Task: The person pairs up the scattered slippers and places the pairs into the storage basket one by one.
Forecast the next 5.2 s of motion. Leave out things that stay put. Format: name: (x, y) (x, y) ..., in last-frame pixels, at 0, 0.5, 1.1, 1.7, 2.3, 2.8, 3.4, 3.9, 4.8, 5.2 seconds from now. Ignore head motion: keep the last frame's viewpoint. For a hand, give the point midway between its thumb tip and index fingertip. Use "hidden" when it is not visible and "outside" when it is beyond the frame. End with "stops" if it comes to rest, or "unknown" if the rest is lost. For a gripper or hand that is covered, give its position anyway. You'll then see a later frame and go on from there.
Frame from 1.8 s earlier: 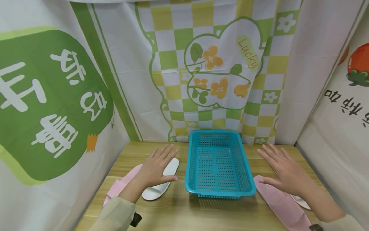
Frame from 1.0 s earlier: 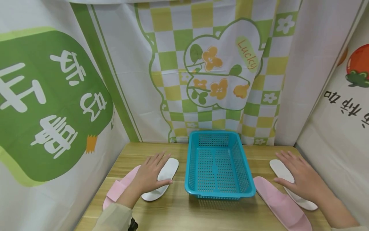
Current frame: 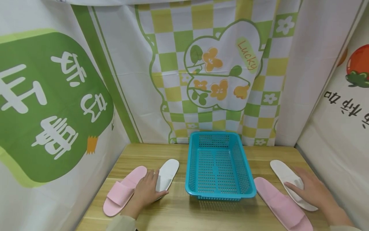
white slipper: (164, 179) (164, 179) (163, 180) (163, 180) (163, 179) (163, 179) (162, 178) (163, 175) (164, 171) (164, 169)
white slipper: (292, 184) (292, 184) (293, 184) (293, 184) (294, 184) (292, 184) (295, 185) (297, 183) (294, 170) (291, 167)
left hand: (159, 179) (157, 180) (156, 180) (156, 180) (155, 180) (154, 180) (154, 178) (153, 176) (153, 172) (154, 171)
right hand: (282, 173) (286, 177) (287, 179) (286, 180) (287, 180) (287, 181) (289, 181) (291, 180) (288, 170) (286, 167)

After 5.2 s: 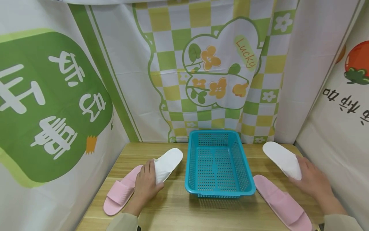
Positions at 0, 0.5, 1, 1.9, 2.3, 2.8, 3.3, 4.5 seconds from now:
white slipper: (164, 168) (166, 166) (165, 163) (169, 160) (173, 158) (179, 157) (186, 158) (195, 161)
white slipper: (288, 164) (285, 161) (282, 158) (273, 155) (270, 154) (265, 154) (260, 154) (251, 158)
left hand: (153, 170) (155, 167) (152, 164) (157, 161) (161, 160) (166, 159) (171, 160) (180, 163)
right hand: (285, 165) (283, 162) (282, 161) (275, 158) (272, 157) (267, 157) (264, 158) (254, 161)

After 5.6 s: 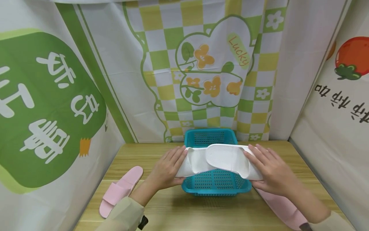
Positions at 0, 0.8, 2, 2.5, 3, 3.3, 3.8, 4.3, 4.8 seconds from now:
white slipper: (195, 162) (196, 163) (196, 164) (198, 165) (201, 166) (202, 167) (204, 169) stops
white slipper: (235, 160) (232, 162) (228, 164) (226, 165) (225, 166) (223, 167) (222, 168) stops
left hand: (181, 163) (186, 164) (189, 165) (192, 166) (194, 167) (196, 168) (197, 169) stops
right hand: (241, 165) (239, 165) (233, 167) (231, 168) (229, 170) (227, 171) (224, 172) (222, 173) (221, 174)

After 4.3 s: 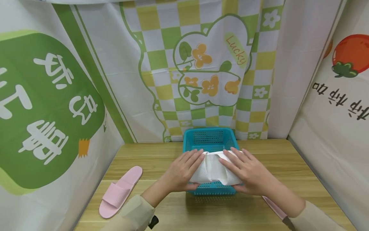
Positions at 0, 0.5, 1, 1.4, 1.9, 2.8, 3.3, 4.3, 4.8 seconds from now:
right hand: (220, 172) (219, 172) (218, 173) (217, 173) (217, 173) (215, 174) (216, 174) (220, 181) (220, 181)

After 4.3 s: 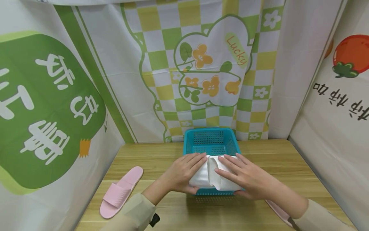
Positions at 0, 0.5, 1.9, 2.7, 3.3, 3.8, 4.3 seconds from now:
white slipper: (205, 173) (206, 173) (206, 173) (208, 169) (210, 164) (212, 158) (214, 155)
white slipper: (217, 173) (217, 174) (217, 174) (220, 171) (222, 168) (223, 163) (225, 160)
left hand: (198, 172) (198, 173) (198, 172) (195, 170) (190, 169) (186, 170) (183, 172)
right hand: (220, 182) (221, 181) (219, 181) (222, 178) (223, 173) (223, 168) (224, 165)

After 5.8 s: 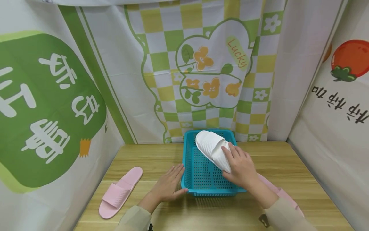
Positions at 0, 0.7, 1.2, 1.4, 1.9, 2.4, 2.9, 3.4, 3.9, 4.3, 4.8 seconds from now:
white slipper: (212, 146) (214, 144) (214, 145) (215, 146) (216, 148) (218, 150) (218, 153) stops
right hand: (217, 157) (214, 156) (212, 155) (212, 156) (212, 156) (212, 157) (211, 159) stops

